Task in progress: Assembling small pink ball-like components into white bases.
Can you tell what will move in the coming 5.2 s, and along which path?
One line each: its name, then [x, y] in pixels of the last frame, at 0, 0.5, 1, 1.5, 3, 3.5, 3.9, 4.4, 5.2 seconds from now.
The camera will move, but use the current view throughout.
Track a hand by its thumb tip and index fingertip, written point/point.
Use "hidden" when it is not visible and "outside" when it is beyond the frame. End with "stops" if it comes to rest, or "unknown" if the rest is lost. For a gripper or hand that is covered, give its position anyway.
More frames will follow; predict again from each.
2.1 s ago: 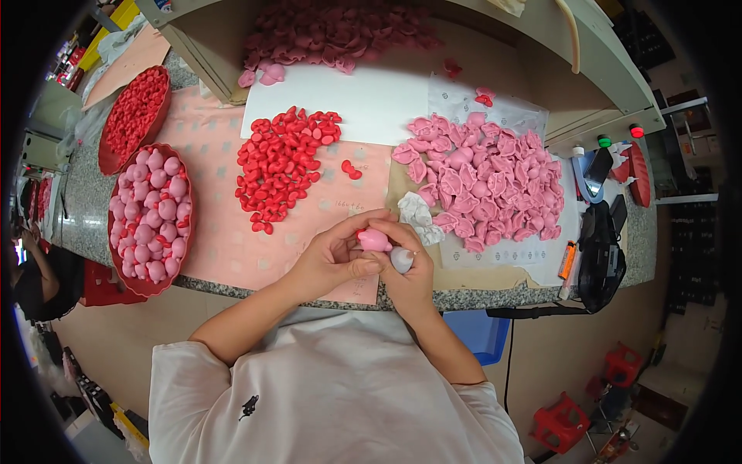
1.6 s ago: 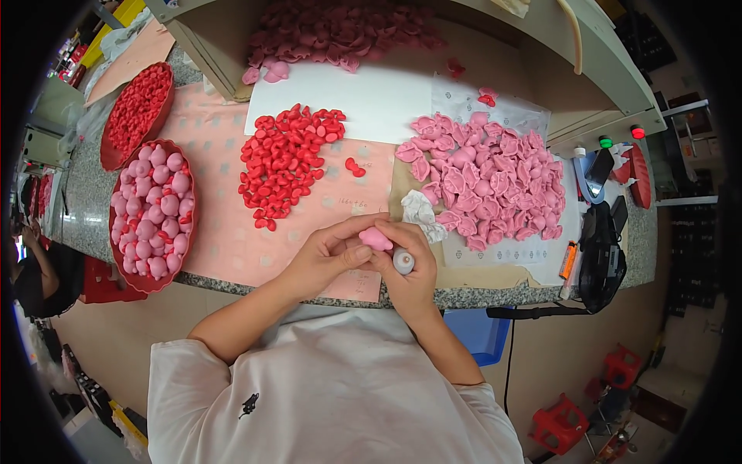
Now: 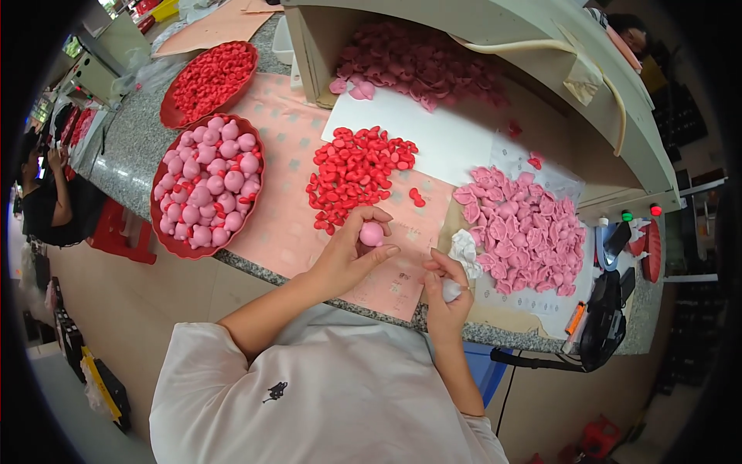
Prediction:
pink ball-shaped toy: [371, 234] [398, 247] [335, 248] hidden hidden hidden hidden hidden hidden
translucent glue bottle: [451, 290] [464, 287] [448, 298] [435, 305] [424, 314] [485, 289] [531, 286] [530, 300] [432, 305]
pink half shell with red feet: [514, 129] [514, 129] [514, 129] [514, 129] [514, 129] [514, 129] [514, 129] [524, 127] [423, 252]
red bowl of pink ball toys: [208, 186] [208, 186] [208, 186] [208, 186] [221, 179] [205, 178] stops
left hand: [393, 250]/[385, 223] [417, 263]/[408, 235] [354, 265]/[346, 230] [194, 196]/[176, 162] [135, 203]/[137, 194] [297, 131]/[297, 89] [550, 166]/[562, 149] [573, 141]/[570, 123] [391, 290]/[406, 254]
right hand: [428, 274]/[434, 254] [440, 272]/[447, 252] [425, 279]/[428, 255] [414, 287]/[416, 258] [407, 294]/[411, 264] [462, 276]/[471, 253] [517, 281]/[529, 270] [517, 301]/[525, 289] [414, 306]/[424, 277]

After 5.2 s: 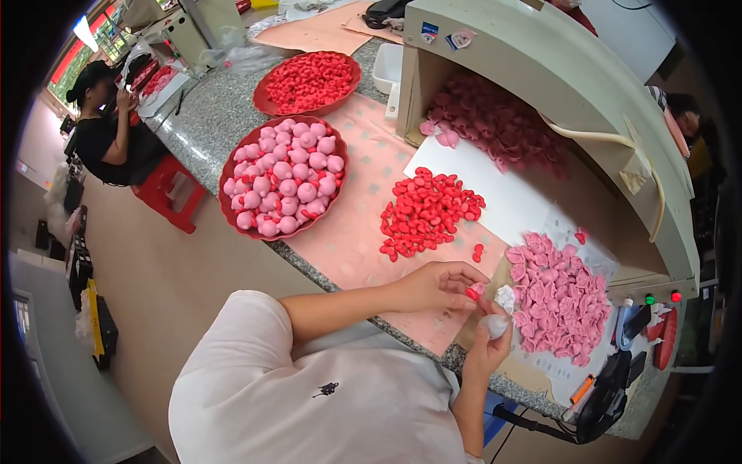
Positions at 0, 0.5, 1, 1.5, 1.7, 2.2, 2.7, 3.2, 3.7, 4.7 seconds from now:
translucent glue bottle: [494, 325] [541, 311] [545, 303] [543, 304] [542, 304] [541, 303] stops
pink half shell with red feet: [475, 291] [473, 276] stops
left hand: [472, 305]/[487, 281] [496, 260]/[509, 267] [509, 264]/[518, 272] [509, 267]/[517, 274] [509, 267]/[517, 274] [511, 267]/[518, 276] [510, 268]/[518, 278] [506, 265]/[513, 278] stops
right hand: [482, 322]/[492, 303] [549, 315]/[544, 307] [543, 302]/[550, 298] [539, 301]/[546, 298] [539, 301]/[546, 298] [538, 300]/[544, 297] [538, 299]/[546, 297] [532, 298]/[541, 294] stops

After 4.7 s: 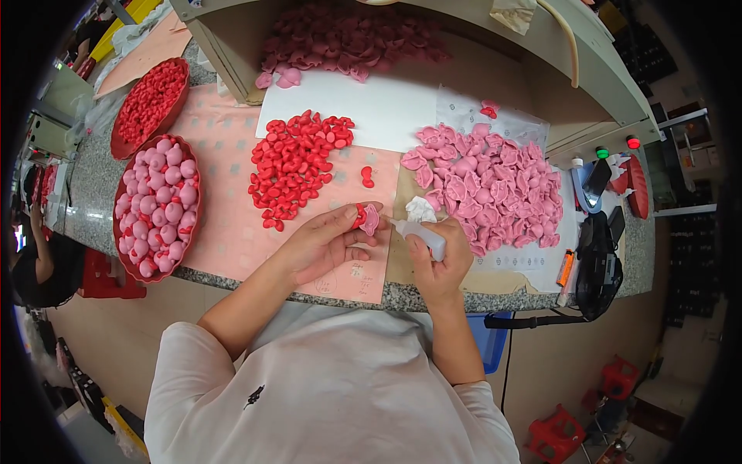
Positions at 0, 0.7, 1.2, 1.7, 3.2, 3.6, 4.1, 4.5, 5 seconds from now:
translucent glue bottle: [422, 238] [422, 243] [423, 246] [422, 250] [419, 254] [420, 254] [416, 252] [412, 250] [419, 249]
right hand: [411, 234]/[425, 227] [412, 239]/[426, 233] [413, 241]/[429, 232] [413, 244]/[429, 237] [407, 250]/[418, 244] [408, 250]/[420, 244] [403, 248]/[416, 242] [398, 246]/[412, 240] [409, 246]/[421, 241]

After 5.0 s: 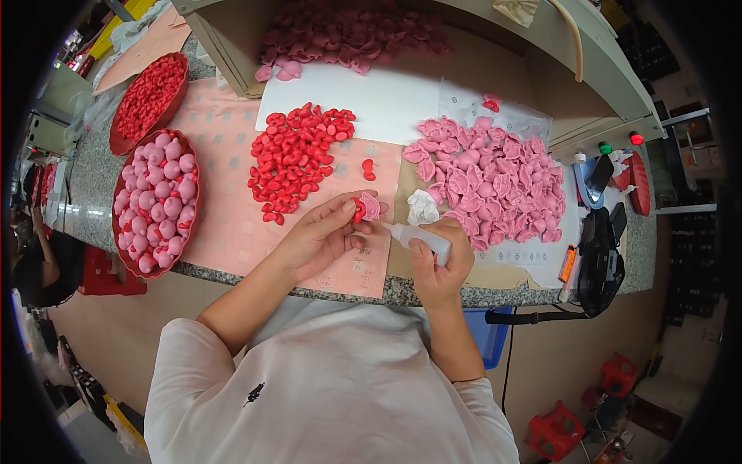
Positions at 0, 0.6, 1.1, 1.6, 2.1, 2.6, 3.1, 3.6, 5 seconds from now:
translucent glue bottle: [422, 242] [419, 239] [435, 211] [542, 250] [525, 254] stops
pink half shell with red feet: [366, 208] [369, 210] [326, 201] [343, 197] [361, 219] [379, 227] [376, 241] [359, 242] [375, 241]
pink half shell: [480, 242] [480, 242] [480, 242] [480, 242] [489, 241] [486, 259] [419, 262] [365, 250] [384, 245]
left hand: [347, 202]/[371, 195] [352, 207]/[375, 197] [306, 200]/[330, 181] [324, 198]/[344, 179] [344, 217]/[364, 199] [362, 222]/[384, 210] [359, 232]/[385, 226] [345, 230]/[369, 225] [366, 254]/[373, 226]
right hand: [413, 239]/[425, 234] [408, 234]/[420, 229] [419, 206]/[431, 202] [537, 229]/[538, 231] [491, 249]/[498, 240] [481, 269]/[493, 252] [409, 278]/[426, 245] [361, 267]/[372, 234] [376, 261]/[385, 225]

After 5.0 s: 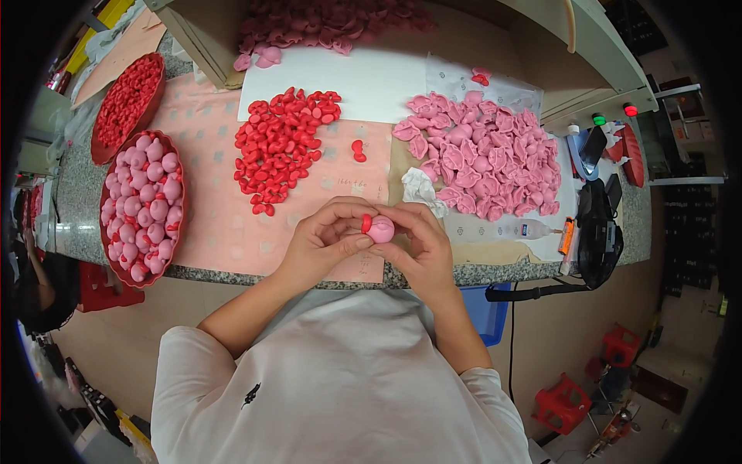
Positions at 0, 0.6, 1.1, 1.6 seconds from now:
pink half shell with red feet: [372, 226] [377, 240] [392, 223] [400, 208]
pink half shell: [383, 230] [390, 239] [402, 228] [402, 219]
left hand: [364, 241]/[369, 210] [388, 269]/[393, 218] [397, 253]/[388, 203] [382, 225]/[391, 197]
right hand: [375, 248]/[381, 208] [373, 252]/[376, 226] [412, 225]/[381, 215] [421, 211]/[392, 202]

